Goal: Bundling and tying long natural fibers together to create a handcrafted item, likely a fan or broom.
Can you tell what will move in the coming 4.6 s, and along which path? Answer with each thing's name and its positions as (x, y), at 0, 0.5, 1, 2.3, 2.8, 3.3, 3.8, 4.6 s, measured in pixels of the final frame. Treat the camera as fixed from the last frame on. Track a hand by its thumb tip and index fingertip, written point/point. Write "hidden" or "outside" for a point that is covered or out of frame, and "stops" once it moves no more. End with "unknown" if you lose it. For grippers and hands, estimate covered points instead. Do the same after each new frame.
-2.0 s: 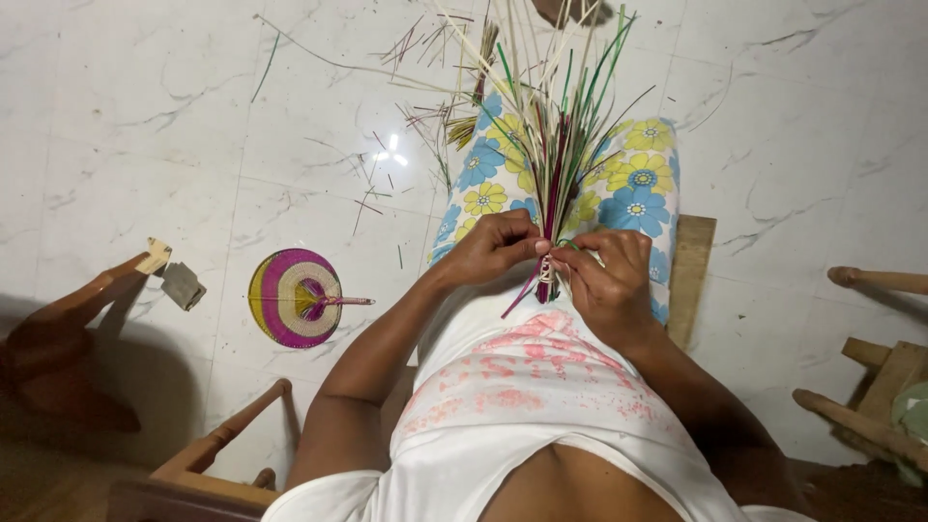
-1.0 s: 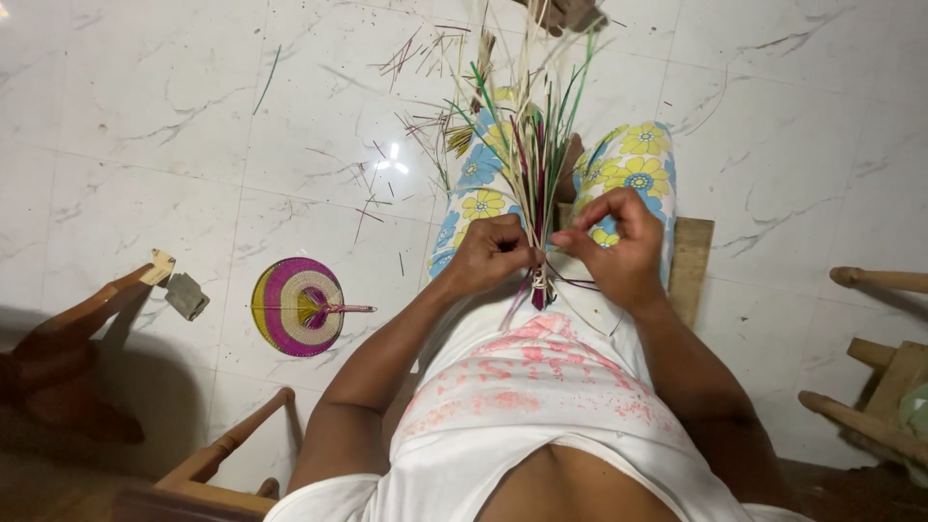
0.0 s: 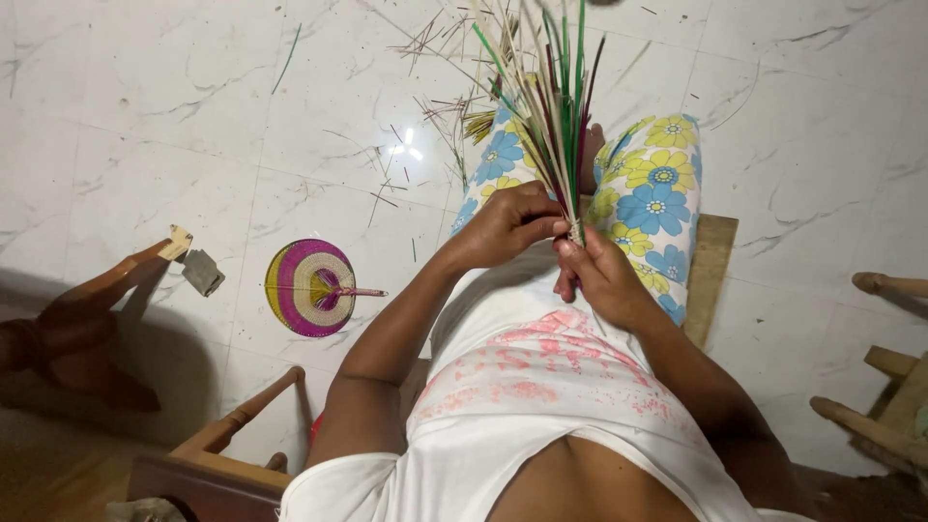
bundle of green, purple and cream fibers: (564, 157) (566, 168) (565, 168) (570, 173) (559, 175) (560, 173) (561, 168) (549, 175)
left hand: (568, 228)/(569, 224) (568, 241)/(562, 243) (566, 243)/(561, 246) (567, 245)/(560, 255) (558, 239)/(554, 251) (560, 233)/(561, 231) (560, 234)/(560, 234) (553, 239)/(540, 245)
right hand: (564, 242)/(553, 252) (592, 234)/(611, 196) (560, 198)/(569, 187) (563, 220)/(559, 218) (553, 261)/(555, 258) (553, 261)/(564, 253) (577, 185)/(563, 170) (573, 271)/(558, 265)

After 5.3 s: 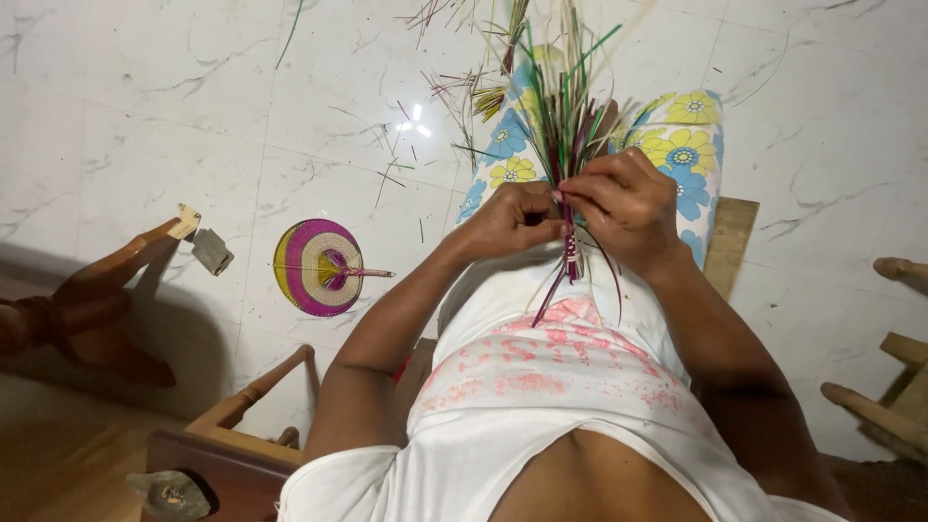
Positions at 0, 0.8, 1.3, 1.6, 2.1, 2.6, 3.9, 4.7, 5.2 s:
bundle of green, purple and cream fibers: (564, 157) (573, 155) (582, 158) (590, 156) (588, 160) (588, 161) (582, 160) (588, 165) (596, 164)
left hand: (568, 228)/(556, 234) (580, 231)/(569, 237) (587, 225)/(579, 234) (590, 222)/(577, 230) (587, 230)/(573, 239) (586, 230)/(567, 240) (591, 220)/(564, 237) (598, 234)/(569, 242) (588, 235)/(580, 240)
right hand: (559, 186)/(566, 188) (571, 200)/(579, 184) (601, 206)/(615, 200) (623, 186)/(610, 195) (585, 206)/(602, 201) (611, 222)/(616, 218) (594, 249)/(596, 233) (626, 176)/(620, 187) (552, 263)/(550, 231)

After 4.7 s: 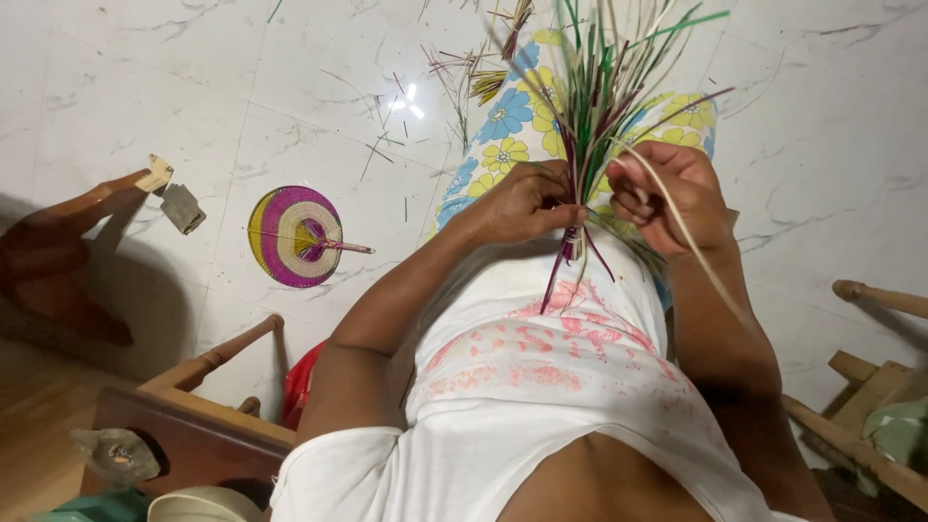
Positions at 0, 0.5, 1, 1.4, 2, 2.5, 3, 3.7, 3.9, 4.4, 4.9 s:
bundle of green, purple and cream fibers: (587, 145) (596, 145) (601, 128) (607, 99) (594, 125) (594, 132) (596, 138) (595, 145) (596, 147) (595, 146) (586, 145)
left hand: (590, 216)/(560, 224) (581, 216)/(571, 222) (597, 200)/(591, 204) (610, 189)/(607, 172) (578, 196)/(580, 194) (578, 212)/(582, 203) (582, 210)/(579, 206) (581, 220)/(573, 217) (579, 221)/(579, 217) (578, 221)/(577, 217) (583, 221)/(569, 219)
right hand: (624, 160)/(616, 171) (540, 243)/(541, 211) (595, 222)/(573, 238) (612, 199)/(608, 203) (692, 268)/(663, 246) (584, 208)/(581, 199) (594, 242)/(587, 231) (605, 172)/(610, 172) (631, 162)/(615, 173) (593, 184)/(606, 183) (555, 261)/(555, 261)

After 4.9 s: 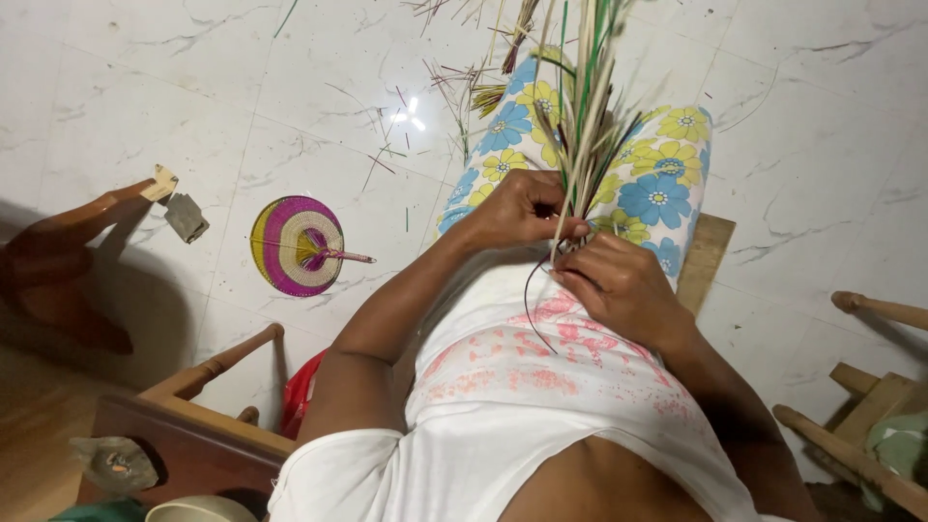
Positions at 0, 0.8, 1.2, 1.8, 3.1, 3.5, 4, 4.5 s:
bundle of green, purple and cream fibers: (586, 157) (579, 159) (584, 160) (592, 164) (602, 127) (640, 146) (642, 116) (644, 113)
left hand: (583, 230)/(569, 228) (580, 234)/(561, 231) (577, 231)/(557, 237) (588, 233)/(556, 243) (622, 227)/(592, 229) (628, 215)/(604, 218) (633, 207)/(603, 210) (631, 206)/(604, 204)
right hand: (556, 268)/(556, 269) (577, 205)/(585, 184) (613, 250)/(622, 252) (589, 240)/(588, 243) (591, 255)/(602, 212) (569, 225)/(589, 209) (578, 230)/(580, 217) (586, 215)/(582, 217)

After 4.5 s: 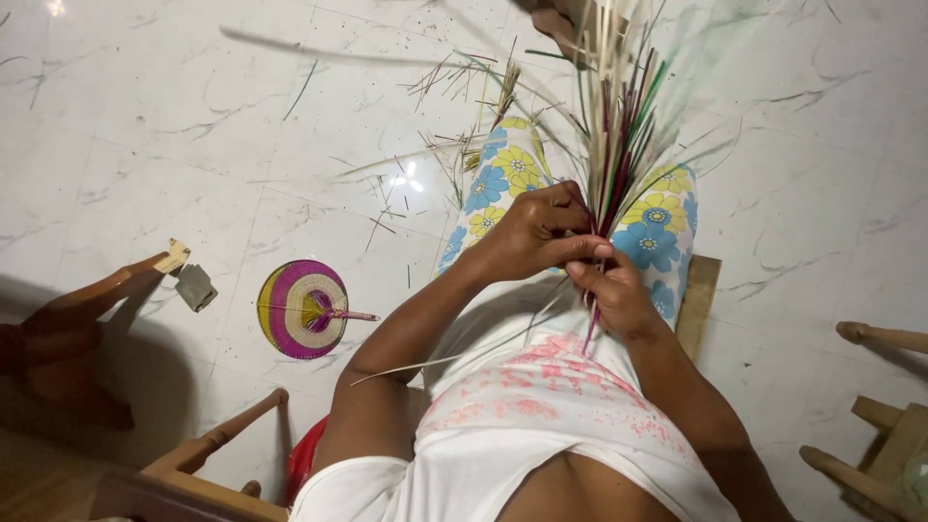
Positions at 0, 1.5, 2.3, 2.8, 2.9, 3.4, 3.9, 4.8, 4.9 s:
bundle of green, purple and cream fibers: (609, 167) (588, 198) (572, 200) (576, 204) (575, 203) (561, 207) stops
left hand: (605, 247)/(582, 247) (574, 262)/(572, 268) (568, 265)/(559, 273) (565, 266)/(562, 274) (565, 279)/(562, 276) (559, 272)/(553, 280) stops
right hand: (570, 259)/(567, 260) (678, 259)/(667, 241) (552, 309)/(547, 308) (573, 268)/(564, 266) (569, 239)/(566, 238) (608, 291)/(617, 213) (559, 263)/(563, 247) (564, 249)/(568, 222) (553, 256)/(554, 247)

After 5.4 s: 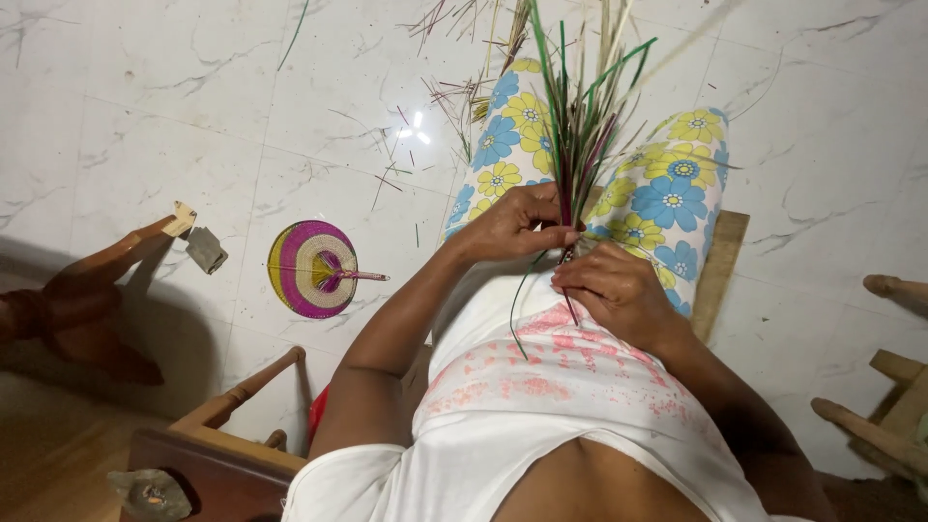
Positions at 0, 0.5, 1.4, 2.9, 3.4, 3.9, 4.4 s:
bundle of green, purple and cream fibers: (573, 162) (579, 165) (578, 151) (633, 107) (621, 102) (609, 95) (618, 89)
left hand: (575, 241)/(568, 244) (577, 238)/(565, 251) (576, 233)/(568, 229) (583, 200)/(577, 204) (574, 184)/(564, 191) (570, 180)/(559, 186) (474, 128)/(477, 133)
right hand: (562, 285)/(553, 285) (577, 254)/(575, 247) (557, 252)/(575, 232) (618, 199)/(603, 174) (606, 187)/(602, 170) (616, 192)/(600, 173) (643, 174)/(638, 151)

